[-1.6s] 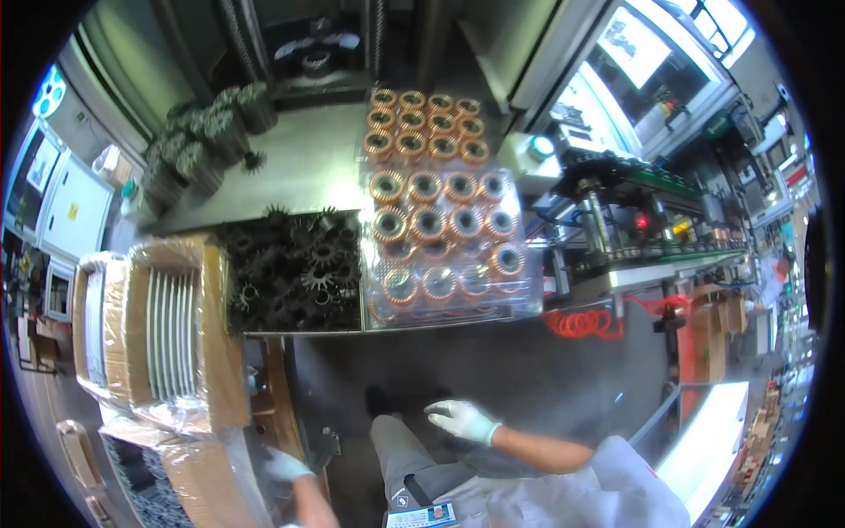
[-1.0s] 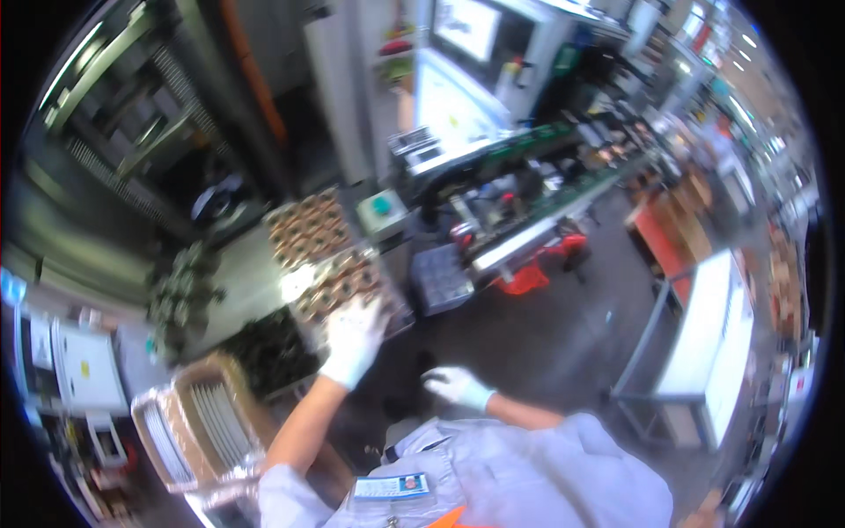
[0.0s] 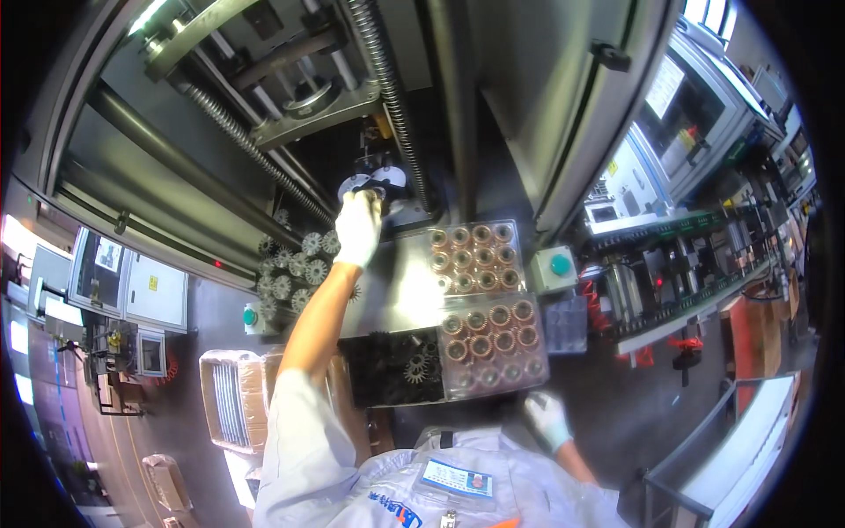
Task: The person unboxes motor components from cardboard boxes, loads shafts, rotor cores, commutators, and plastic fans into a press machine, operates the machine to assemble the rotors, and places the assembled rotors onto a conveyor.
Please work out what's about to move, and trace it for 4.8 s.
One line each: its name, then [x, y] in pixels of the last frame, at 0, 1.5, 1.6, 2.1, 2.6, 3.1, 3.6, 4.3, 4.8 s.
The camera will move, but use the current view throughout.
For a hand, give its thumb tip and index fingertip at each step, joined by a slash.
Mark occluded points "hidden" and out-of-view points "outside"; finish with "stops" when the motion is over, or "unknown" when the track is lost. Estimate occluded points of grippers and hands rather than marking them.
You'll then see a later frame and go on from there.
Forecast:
black plastic spoked fan: [354, 290] [354, 290] [354, 290] [361, 294] [387, 292] [366, 164] [369, 162] hidden hidden
slotted steel rotor core: [302, 302] [302, 302] [302, 302] [302, 302] [309, 303] [297, 302] [309, 244] [341, 149] [354, 173]
left hand: [377, 200]/[372, 197] [316, 252]/[309, 225] [239, 318]/[228, 291] [307, 318]/[302, 298] [318, 321]/[311, 304] [306, 321]/[291, 310] [316, 263]/[298, 250] [350, 157]/[336, 141] [366, 183]/[356, 167]
right hand: [528, 402]/[528, 395] [449, 367]/[442, 345] [391, 351]/[385, 328] [354, 299]/[351, 284] [392, 291]/[387, 270] [368, 159]/[367, 144] [375, 157]/[372, 140] [392, 269]/[391, 253] [373, 338]/[365, 325]

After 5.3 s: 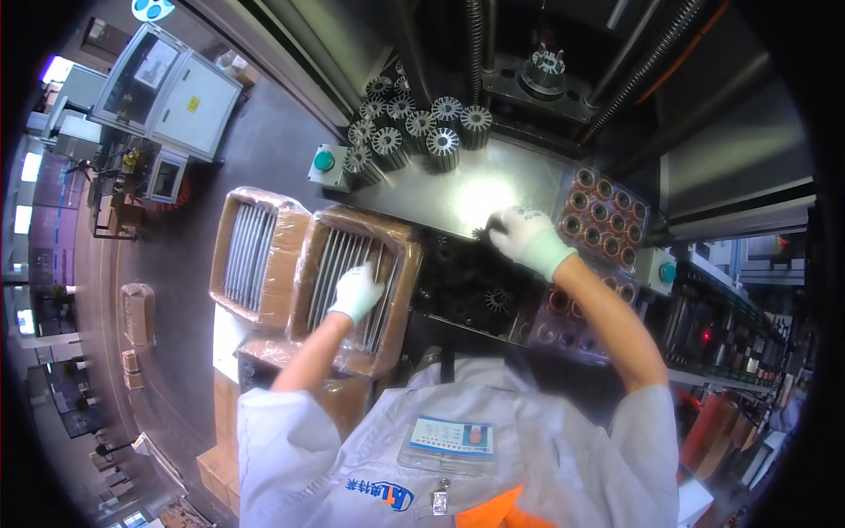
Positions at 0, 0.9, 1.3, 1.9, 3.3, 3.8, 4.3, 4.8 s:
black plastic spoked fan: [494, 227] [551, 63] [542, 68] [542, 68] hidden hidden hidden hidden
steel shaft: [375, 268] [341, 267] [389, 183] outside hidden hidden hidden hidden
left hand: [379, 282]/[369, 269] [350, 289]/[353, 284] [417, 207]/[412, 197] outside/[577, 2] [565, 387]/[574, 367] [560, 474]/[553, 451] [484, 506]/[480, 480] [466, 510]/[467, 488]
right hand: [495, 234]/[495, 227] [568, 60]/[559, 48] [563, 76]/[547, 49] [642, 269]/[642, 248] [652, 332]/[661, 319] [520, 474]/[519, 470] [429, 502]/[417, 492] [427, 516]/[414, 511]

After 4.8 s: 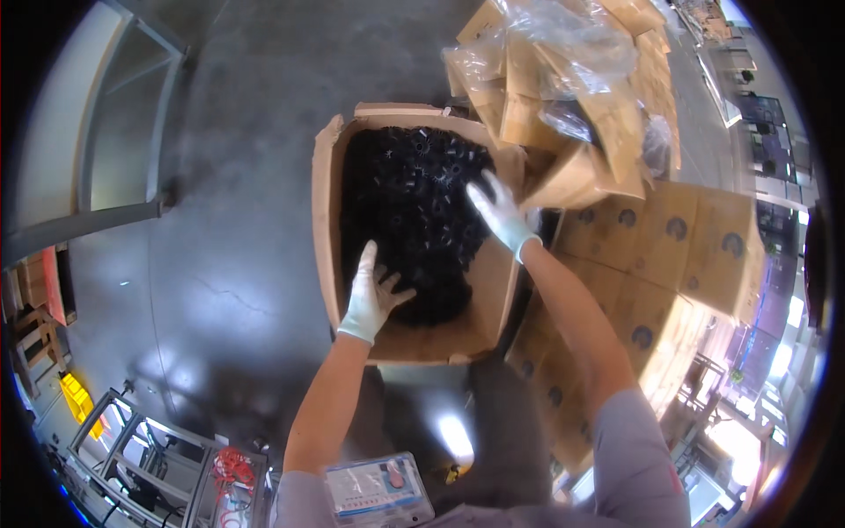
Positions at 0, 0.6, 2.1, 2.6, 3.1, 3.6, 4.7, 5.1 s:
bunch of black plastic fans: [420, 185] [420, 185] [399, 176] [415, 219] [437, 283] [387, 380] outside outside
left hand: [370, 245]/[370, 257] [396, 158]/[378, 175] [384, 164]/[393, 162] [394, 202]/[401, 199] [394, 271]/[412, 257] [321, 396]/[335, 368] outside outside
right hand: [470, 187]/[490, 170] [438, 145]/[457, 136] [407, 174]/[419, 157] [423, 213]/[431, 191] [445, 275]/[456, 230] [371, 398]/[357, 332] outside outside

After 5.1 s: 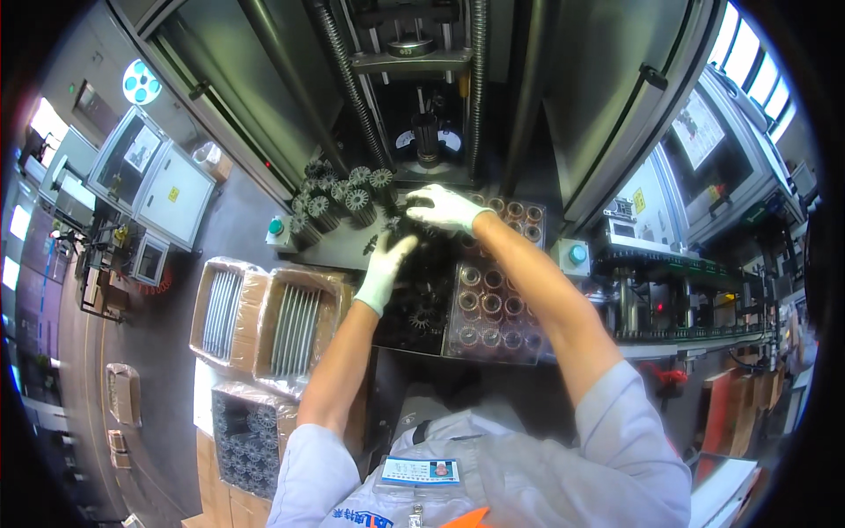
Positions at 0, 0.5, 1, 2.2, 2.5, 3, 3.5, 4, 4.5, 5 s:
copper commutator ring: [466, 300] [466, 300] [467, 304] [396, 171] [386, 170] [371, 191] [366, 209] [365, 236] [354, 249] [359, 248]
assembled motor rotor: [425, 136] [425, 136] [425, 136] [427, 126] [428, 127] [432, 127] [427, 130] [427, 127] [428, 126] [420, 119]
left hand: [410, 238]/[395, 229] [411, 268]/[422, 232] [465, 323]/[463, 310] [393, 177]/[389, 171] [382, 174]/[378, 168] [365, 196]/[367, 193] [358, 210]/[362, 210] [357, 240]/[358, 240] [355, 254]/[350, 249] [365, 254]/[361, 247]
right hand: [407, 216]/[407, 196] [435, 209]/[420, 203] [438, 174]/[440, 149] [413, 141]/[428, 124] [415, 144]/[430, 128] [419, 142]/[433, 125] [419, 141]/[434, 121] [422, 136]/[434, 118] [423, 140]/[434, 120] [410, 127]/[425, 102]

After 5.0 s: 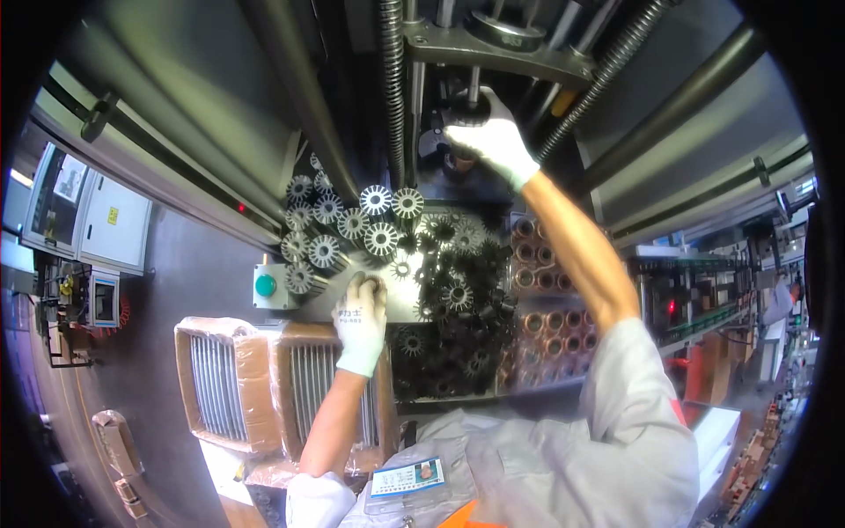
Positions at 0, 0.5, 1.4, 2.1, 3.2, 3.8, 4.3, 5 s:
copper commutator ring: [371, 284] [359, 270] stops
assembled motor rotor: [467, 125] [593, 244] [675, 394] [626, 448] [610, 443] [591, 455] [591, 454] [611, 447]
left hand: [383, 293]/[374, 284] [371, 277]/[361, 267] [538, 381]/[546, 343] [614, 456]/[634, 434] [603, 454]/[623, 430] [593, 461]/[601, 440] [591, 467]/[608, 443] [601, 464]/[622, 439]
right hand: [443, 131]/[459, 94] [613, 221]/[606, 201] [683, 389]/[679, 369] [625, 449]/[620, 434] [604, 443]/[599, 433] [583, 457]/[582, 448] [585, 453]/[581, 443] [606, 445]/[604, 438]

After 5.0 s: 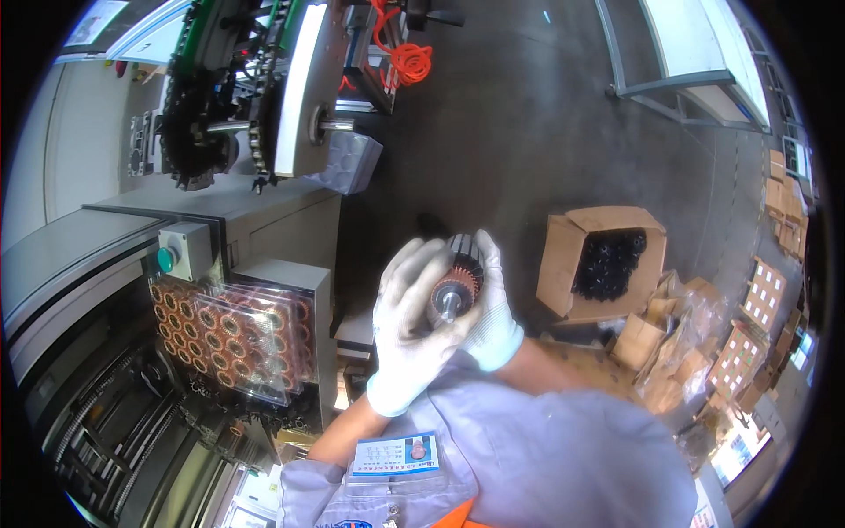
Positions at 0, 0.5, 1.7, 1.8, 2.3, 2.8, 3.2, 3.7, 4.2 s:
assembled motor rotor: [458, 275] [424, 283] [310, 381] [295, 380] [269, 326] [189, 47] outside outside outside
left hand: [476, 315]/[445, 257] [430, 344]/[367, 283] [375, 437]/[207, 391] [357, 430]/[202, 392] [280, 383]/[214, 369] [266, 342]/[222, 308] [282, 319]/[255, 298] [264, 282]/[255, 272] [260, 236]/[252, 231]
right hand: [485, 233]/[454, 248] [481, 226]/[427, 241] [367, 269]/[263, 316] [357, 274]/[254, 321] [234, 263]/[209, 267] [136, 36]/[150, 37] outside outside outside

